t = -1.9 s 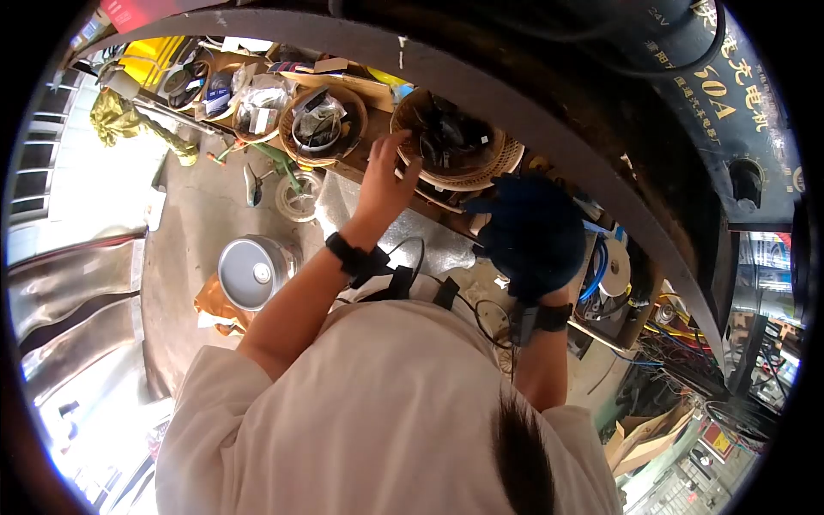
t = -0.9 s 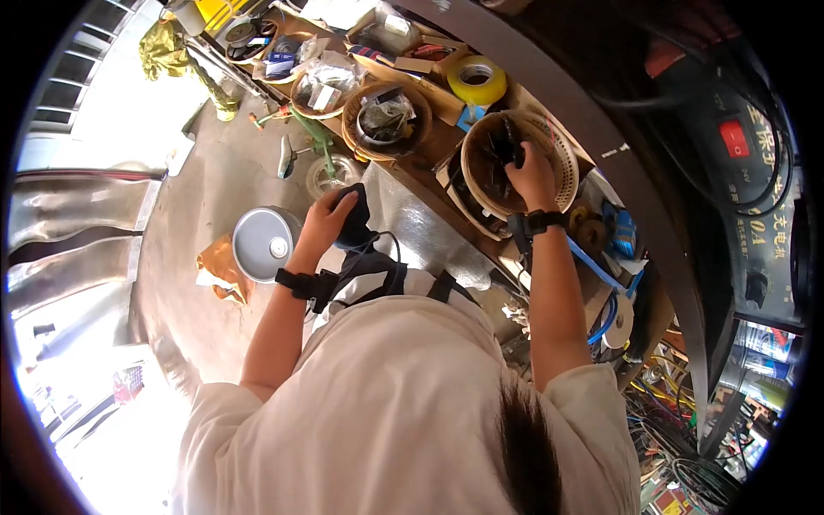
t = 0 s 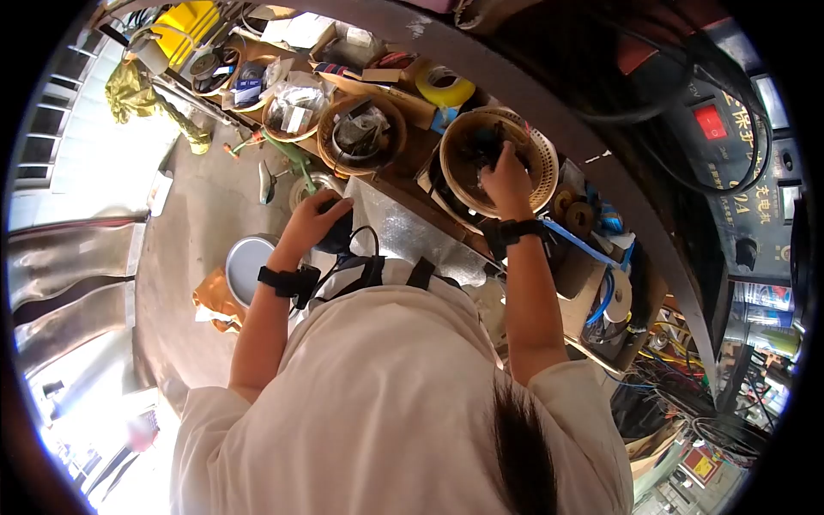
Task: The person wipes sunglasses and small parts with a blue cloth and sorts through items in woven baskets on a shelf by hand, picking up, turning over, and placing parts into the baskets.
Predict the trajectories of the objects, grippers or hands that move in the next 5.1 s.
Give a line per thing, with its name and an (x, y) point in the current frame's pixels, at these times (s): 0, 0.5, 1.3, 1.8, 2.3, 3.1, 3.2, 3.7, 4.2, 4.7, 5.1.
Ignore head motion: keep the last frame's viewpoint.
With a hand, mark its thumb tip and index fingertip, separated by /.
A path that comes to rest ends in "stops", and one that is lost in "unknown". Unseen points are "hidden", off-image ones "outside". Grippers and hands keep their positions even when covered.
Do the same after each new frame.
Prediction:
dark blue cloth: (336, 227) (369, 219) (352, 228) (348, 226) (360, 220) (294, 233) (281, 242) (261, 253) (217, 283) (216, 298) (241, 234)
black sunglasses: (489, 148) (407, 147) (351, 187) (346, 182) (353, 179) (274, 196) (255, 206) (226, 229) (190, 259) (189, 273) (213, 208)
brown-tinted sunglasses: hidden (490, 152) (484, 147) (518, 124) (372, 164) hidden hidden hidden hidden hidden hidden
wire harness with blue connector: hidden (496, 159) (496, 159) (496, 159) (496, 159) (487, 159) (490, 158) (452, 78) (271, 85) (285, 88) (286, 90)
left hand: (344, 206)/(344, 207) (395, 177)/(397, 171) (352, 187)/(369, 180) (344, 186)/(360, 180) (350, 182)/(369, 176) (270, 195)/(288, 187) (253, 207)/(271, 198) (227, 229)/(247, 216) (203, 264)/(207, 255) (203, 280)/(205, 273) (227, 210)/(233, 204)
right hand: (486, 170)/(506, 145) (417, 174)/(431, 139) (501, 157)/(513, 143) (521, 141)/(528, 140) (396, 178)/(396, 162) (488, 177)/(493, 171) (496, 162)/(501, 159) (482, 80)/(466, 86) (280, 90)/(282, 89) (284, 102)/(285, 94) (487, 141)/(496, 126)

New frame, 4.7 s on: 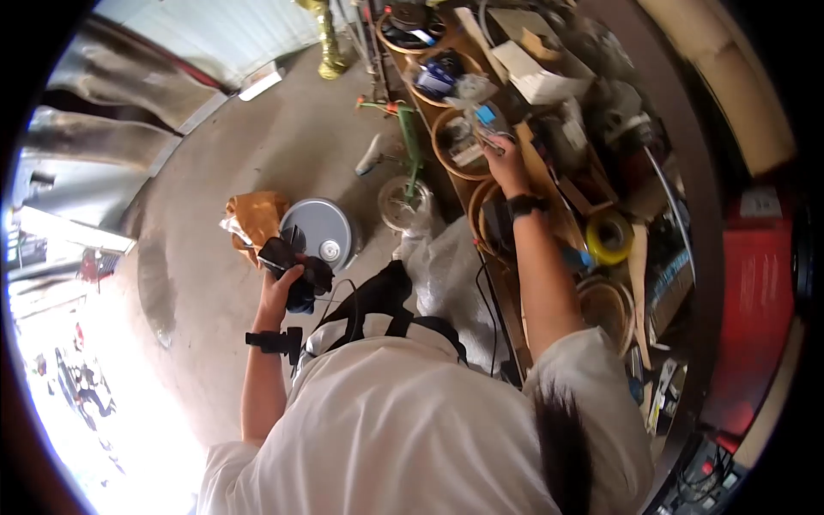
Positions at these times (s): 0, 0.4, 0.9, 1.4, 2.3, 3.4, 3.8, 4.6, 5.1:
dark blue cloth: (303, 294) (387, 273) (415, 307) (386, 318) (367, 303) (317, 283) (383, 292) (381, 318) (392, 320)
black sunglasses: (296, 264) (385, 238) (419, 271) (383, 285) (357, 269) (304, 252) (376, 256) (376, 285) (390, 286)
small clear plastic bag of parts: hidden (588, 337) (588, 337) (605, 336) (617, 299) (484, 138) stops
left hand: (299, 267)/(302, 258) (391, 241)/(396, 233) (422, 276)/(427, 265) (386, 287)/(391, 278) (361, 273)/(365, 262) (301, 253)/(303, 241) (379, 258)/(385, 249) (378, 286)/(382, 276) (390, 290)/(395, 279)
right hand: (486, 146)/(489, 136) (609, 330)/(621, 320) (599, 325)/(618, 314) (601, 343)/(612, 326) (618, 302)/(615, 289) (540, 208)/(545, 203) (576, 336)/(589, 326) (584, 348)/(586, 341) (602, 347)/(601, 335)

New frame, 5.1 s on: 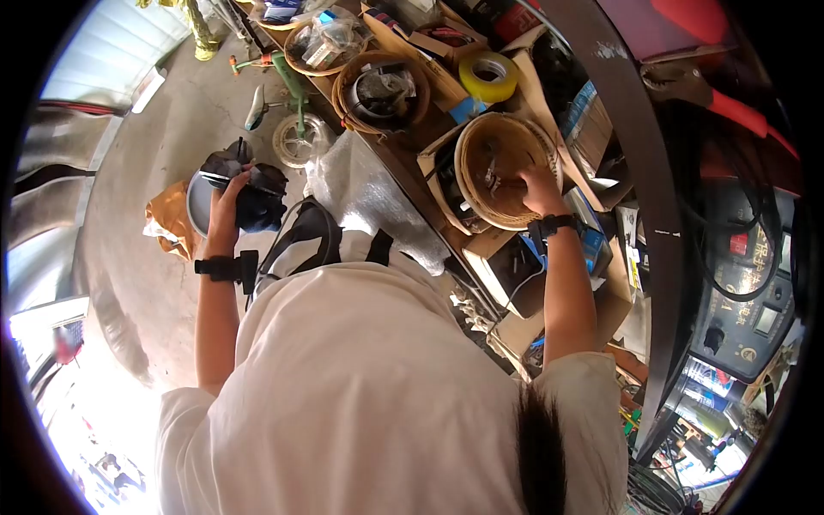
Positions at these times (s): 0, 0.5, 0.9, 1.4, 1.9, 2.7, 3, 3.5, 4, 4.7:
dark blue cloth: (259, 209) (258, 215) (250, 218) (244, 212) (244, 212) (247, 213) (248, 209) (250, 210) (252, 210) (221, 216)
black sunglasses: (245, 174) (243, 178) (233, 183) (226, 180) (228, 180) (232, 179) (233, 176) (235, 176) (236, 177) (205, 189)
handful of small metal parts: (493, 178) (492, 176) (515, 159) (495, 181) (500, 176) (512, 165) (521, 166) (508, 166) (507, 175) (411, 69)
left hand: (243, 174)/(251, 167) (244, 180)/(251, 172) (234, 185)/(242, 177) (227, 181)/(234, 174) (228, 179)/(234, 173) (234, 179)/(242, 172) (234, 177)/(242, 171) (236, 177)/(244, 171) (238, 178)/(245, 170) (206, 189)/(212, 183)
right hand: (528, 189)/(521, 176) (490, 163)/(502, 173) (527, 147)/(520, 152) (487, 134)/(501, 130) (500, 165)/(513, 159) (511, 173)/(519, 169) (509, 173)/(519, 163) (510, 180)/(510, 168) (504, 192)/(508, 177) (378, 69)/(384, 65)

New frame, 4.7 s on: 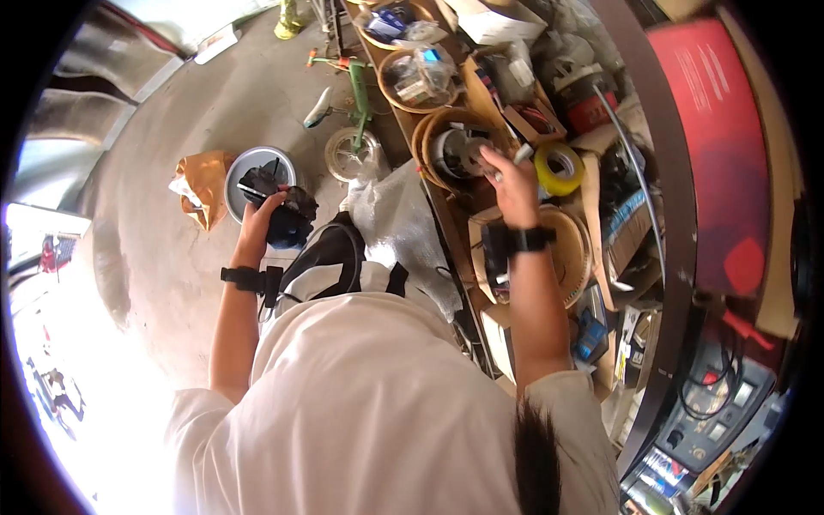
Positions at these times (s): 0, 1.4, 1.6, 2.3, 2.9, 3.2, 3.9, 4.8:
brown woven basket: (556, 255) (556, 255) (556, 255) (550, 260) (581, 308) (582, 332) (574, 320) (579, 320)
dark blue cloth: (288, 227) (306, 148) (349, 179) (401, 293) (404, 291) (408, 286) (465, 348) (467, 346)
black sunglasses: (278, 193) (311, 118) (358, 143) (408, 257) (417, 255) (429, 254) (483, 318) (487, 316)
left hand: (281, 194)/(286, 188) (318, 123)/(323, 117) (365, 145)/(368, 140) (414, 264)/(416, 249) (422, 265)/(425, 251) (433, 263)/(435, 252) (490, 324)/(488, 308) (490, 326)/(495, 309)
right hand: (488, 150)/(493, 147) (421, 131)/(421, 127) (537, 215)/(538, 209) (559, 300)/(557, 310) (570, 345)/(572, 338) (574, 358)/(572, 357) (575, 360)/(577, 352) (571, 348)/(567, 348)

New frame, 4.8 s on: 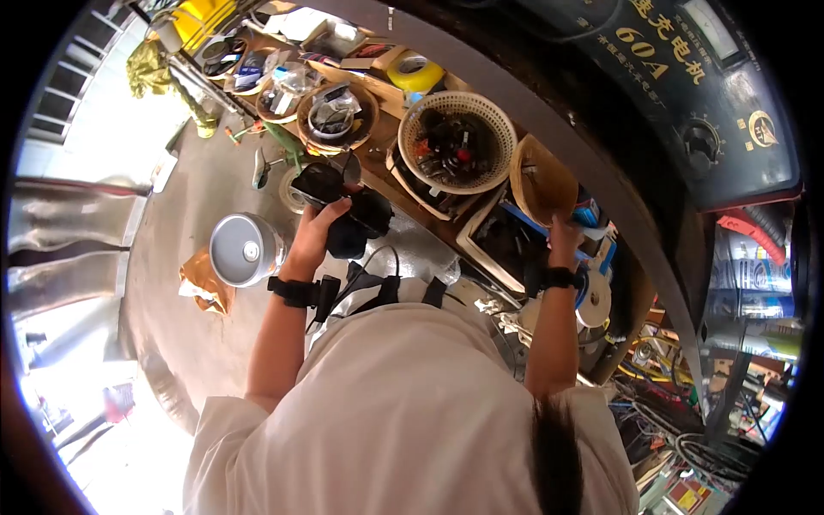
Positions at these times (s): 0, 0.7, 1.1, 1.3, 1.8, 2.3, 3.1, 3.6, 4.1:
dark blue cloth: (346, 238) (376, 251) (357, 254) (356, 258) (365, 261) (366, 263) (369, 254) stops
black sunglasses: (342, 197) (393, 217) (369, 217) (365, 221) (374, 224) (373, 225) (375, 213) stops
brown-tinted sunglasses: hidden (454, 200) (544, 177) (531, 180) (537, 195) (572, 180) (547, 180) stops
left hand: (346, 202)/(355, 189) (399, 228)/(410, 212) (373, 225)/(381, 213) (369, 229)/(377, 218) (381, 234)/(387, 219) (382, 236)/(385, 220) (385, 221)/(382, 207) stops
right hand: (554, 214)/(556, 219) (451, 196)/(438, 188) (538, 179)/(548, 165) (520, 189)/(531, 164) (535, 195)/(543, 188) (566, 183)/(577, 173) (562, 189)/(567, 190) (537, 198)/(552, 183) (544, 185)/(560, 174)

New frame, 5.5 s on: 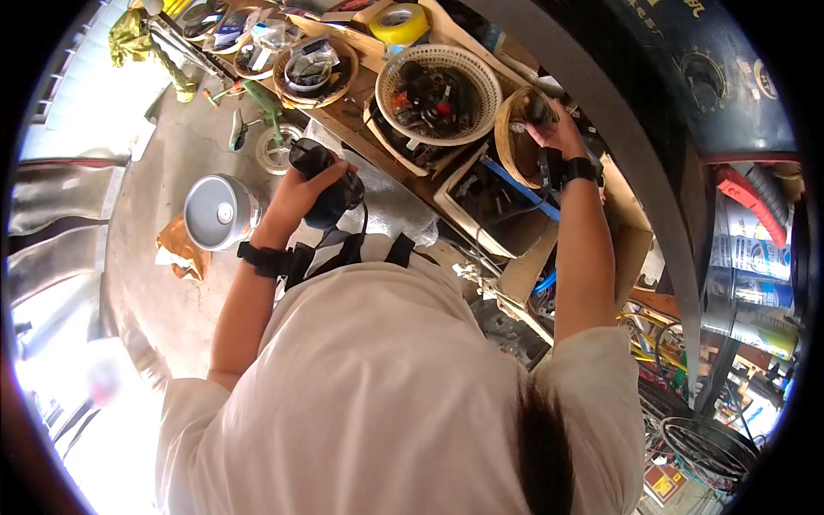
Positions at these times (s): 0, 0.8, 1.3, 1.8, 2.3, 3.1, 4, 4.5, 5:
brown woven basket: (528, 138) (528, 138) (528, 138) (528, 138) (528, 138) (528, 138) (528, 138) (529, 137) (484, 91)
dark blue cloth: (327, 206) (322, 205) (341, 204) (316, 197) (313, 200) (428, 192) (575, 196) (577, 187) (577, 187)
black sunglasses: (327, 170) (319, 165) (371, 174) (557, 148) stops
left hand: (343, 162)/(345, 167) (337, 159)/(340, 160) (366, 169)/(367, 153) (326, 166)/(334, 148) (322, 164)/(328, 143) (427, 181)/(441, 153) (387, 175)/(390, 148) (364, 174)/(368, 152) (297, 123)/(304, 104)
right hand: (552, 104)/(539, 112) (507, 109)/(513, 101) (390, 186)/(384, 166) (555, 164)/(562, 173) (554, 158)/(557, 163) (442, 189)/(444, 154) (574, 185)/(591, 186) (532, 176)/(528, 182) (519, 147)/(518, 145)

